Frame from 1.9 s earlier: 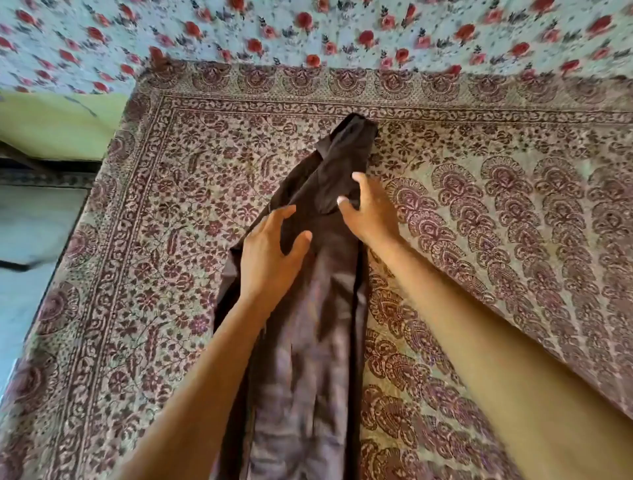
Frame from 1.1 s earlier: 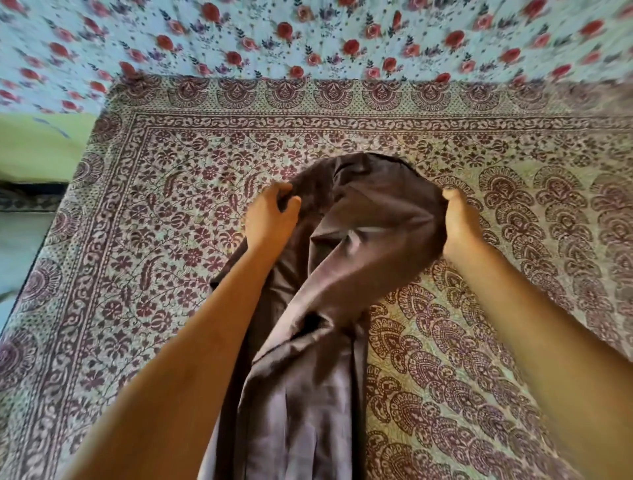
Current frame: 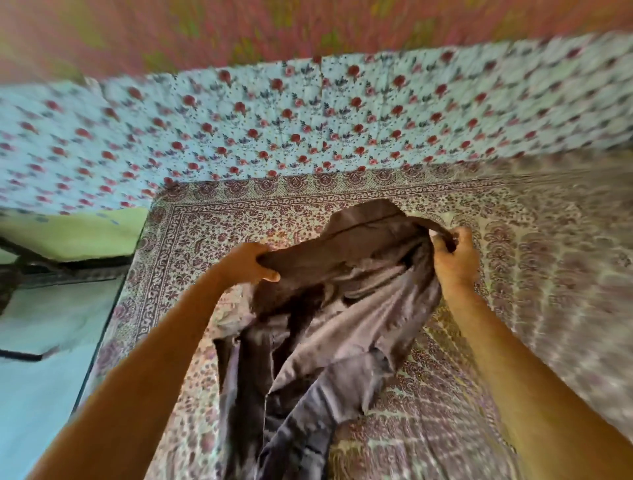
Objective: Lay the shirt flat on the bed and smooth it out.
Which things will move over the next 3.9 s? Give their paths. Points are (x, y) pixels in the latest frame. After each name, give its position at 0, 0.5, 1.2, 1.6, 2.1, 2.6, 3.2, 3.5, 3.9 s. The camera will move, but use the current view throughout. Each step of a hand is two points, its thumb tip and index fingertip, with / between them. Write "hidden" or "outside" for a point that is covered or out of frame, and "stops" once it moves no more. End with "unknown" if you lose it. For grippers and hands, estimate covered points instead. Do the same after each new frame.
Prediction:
dark brown long-sleeved shirt: (316, 351) hidden hidden hidden (517, 448) (411, 319) (393, 310) (396, 318) (401, 363)
left hand: (280, 280)/(274, 272) (227, 434)/outside unknown
right hand: (435, 229)/(447, 234) outside unknown

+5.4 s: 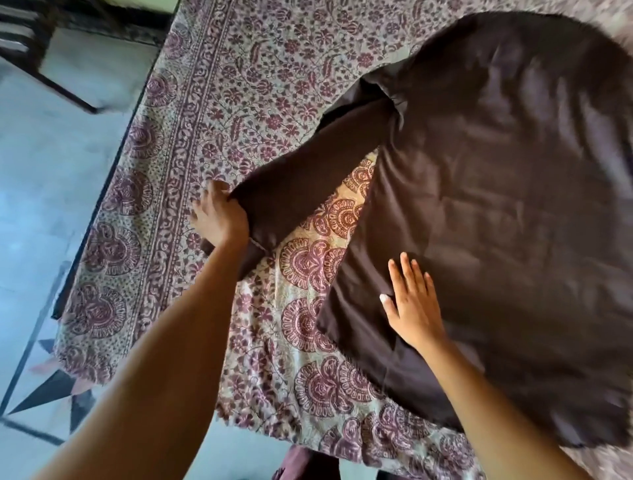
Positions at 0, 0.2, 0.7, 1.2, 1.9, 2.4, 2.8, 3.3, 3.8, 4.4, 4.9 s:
dark brown long-sleeved shirt: (500, 223) (496, 216) (495, 227) (528, 237) (519, 244) (519, 246) (534, 259) (532, 258) (518, 251) (526, 263) (521, 261)
left hand: (228, 201)/(225, 188) (276, 226)/(275, 219) (339, 310)/(324, 305) (334, 324)/(326, 319) (321, 328)/(319, 338) (396, 416)/(406, 390) (420, 384)/(418, 374) (432, 314)/(437, 294) (430, 421)/(448, 402) (451, 402)/(474, 388) (435, 411)/(447, 412)
right hand: (385, 296)/(393, 269) (384, 296)/(392, 270) (468, 390)/(464, 354) (601, 426)/outside (597, 426)/(589, 433) (484, 450)/(500, 430) (516, 421)/(518, 423) (503, 392)/(510, 393) (507, 405)/(508, 402) (515, 409)/(515, 404) (519, 423)/(522, 431)

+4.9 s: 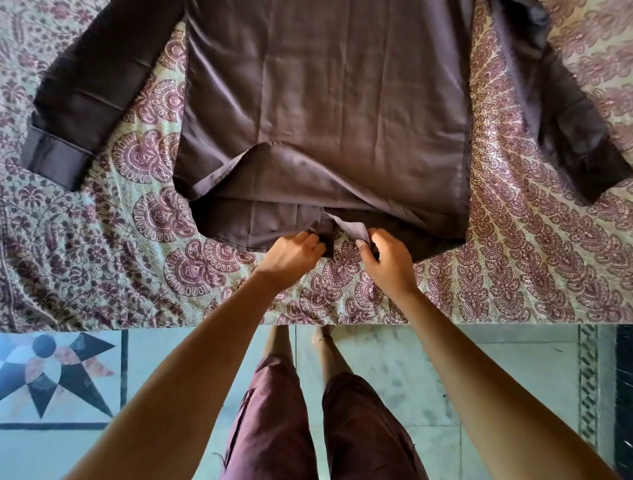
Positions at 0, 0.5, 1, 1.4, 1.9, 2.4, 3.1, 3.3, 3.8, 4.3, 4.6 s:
dark brown long-sleeved shirt: (324, 84) (326, 86) (327, 86) (329, 80) (327, 81) (331, 93) (335, 80) (334, 73) (334, 62) stops
left hand: (303, 261)/(312, 257) (314, 268)/(322, 266) (284, 266)/(300, 258) (193, 196)/(195, 182) (173, 230)/(183, 225) (301, 198)/(289, 169) (310, 171)/(306, 145) (210, 133)/(197, 107) (289, 122)/(293, 95) (312, 74)/(314, 51) (224, 15)/outside
right hand: (360, 240)/(367, 248) (345, 263)/(342, 257) (343, 272)/(336, 261) (356, 211)/(364, 190) (374, 276)/(371, 271) (362, 207)/(382, 181) (346, 173)/(362, 145) (345, 177)/(362, 150) (333, 117)/(355, 93) (342, 66)/(360, 44) (417, 34)/(448, 25)

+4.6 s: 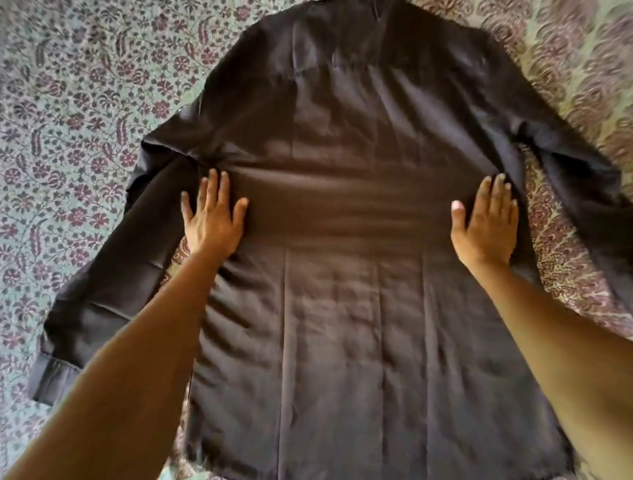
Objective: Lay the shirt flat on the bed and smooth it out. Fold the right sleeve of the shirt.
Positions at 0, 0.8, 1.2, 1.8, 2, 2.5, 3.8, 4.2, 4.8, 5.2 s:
dark brown long-sleeved shirt: (361, 233) (357, 209) (346, 189) (349, 190) (350, 190) (356, 166) (349, 184) (344, 184) (349, 176) (352, 170)
left hand: (241, 200)/(220, 175) (256, 99)/(249, 99) (266, 25)/outside (304, 99)/(308, 100) (313, 64)/(297, 50) outside (261, 25)/(251, 32) (201, 55)/(202, 68) (201, 33)/(211, 53) (225, 36)/(224, 47)
right hand: (459, 202)/(492, 182) (440, 107)/(461, 86) (379, 7)/outside (387, 94)/(402, 70) (379, 77)/(395, 53) outside (341, 65)/(351, 40) (280, 100)/(282, 69) (270, 108)/(285, 71) (269, 107)/(291, 68)

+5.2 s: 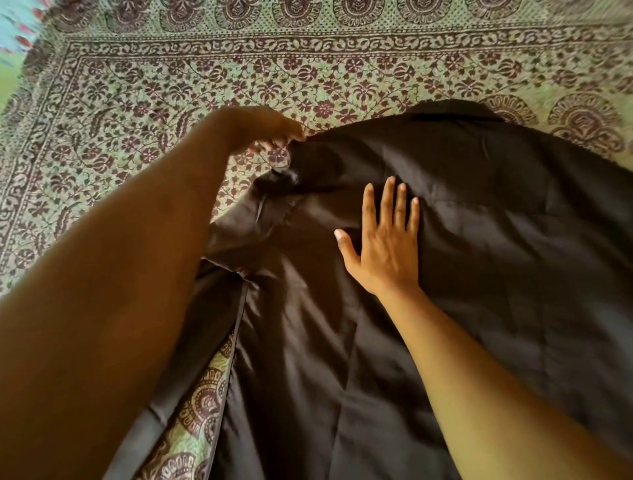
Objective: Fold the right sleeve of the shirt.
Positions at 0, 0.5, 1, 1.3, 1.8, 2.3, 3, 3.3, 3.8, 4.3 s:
dark brown long-sleeved shirt: (435, 327) (432, 325) (414, 322) (414, 319) (420, 359) (455, 372) (458, 348) (457, 331) (428, 301) (437, 310)
left hand: (301, 139)/(297, 150) (314, 129)/(295, 124) (329, 175)/(339, 152) (334, 175)/(322, 145) (335, 285)/(332, 244) (462, 241)/(443, 198) (495, 221)/(486, 182) (497, 179)/(480, 160) (432, 93)/(417, 98) (415, 160)/(411, 130)
right hand: (339, 229)/(373, 185) (341, 229)/(372, 189) (383, 173)/(387, 141) (398, 166)/(395, 136) (397, 246)/(404, 209) (548, 243)/(565, 208) (551, 193)/(568, 159) (549, 162)/(562, 140) (488, 99)/(498, 114) (497, 176)/(514, 143)

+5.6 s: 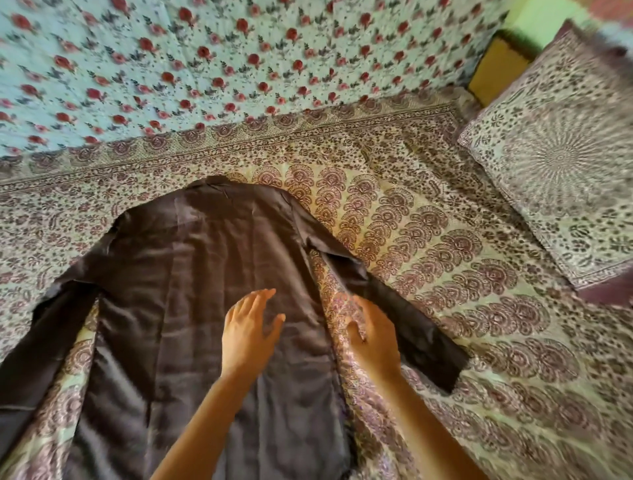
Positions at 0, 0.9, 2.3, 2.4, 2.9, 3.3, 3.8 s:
dark brown long-sleeved shirt: (213, 332) (255, 303) (256, 276) (253, 280) (247, 281) (236, 280) (244, 278)
left hand: (283, 315)/(274, 294) (336, 276)/(328, 254) (348, 246)/(339, 229) (338, 246)/(325, 233) (305, 214)/(297, 205) (303, 207)/(293, 195) (322, 246)/(309, 232)
right hand: (348, 316)/(353, 297) (417, 281)/(422, 285) (397, 230)/(395, 218) (399, 231)/(400, 217) (378, 214)/(380, 204) (339, 218)/(340, 202) (355, 215)/(353, 202)

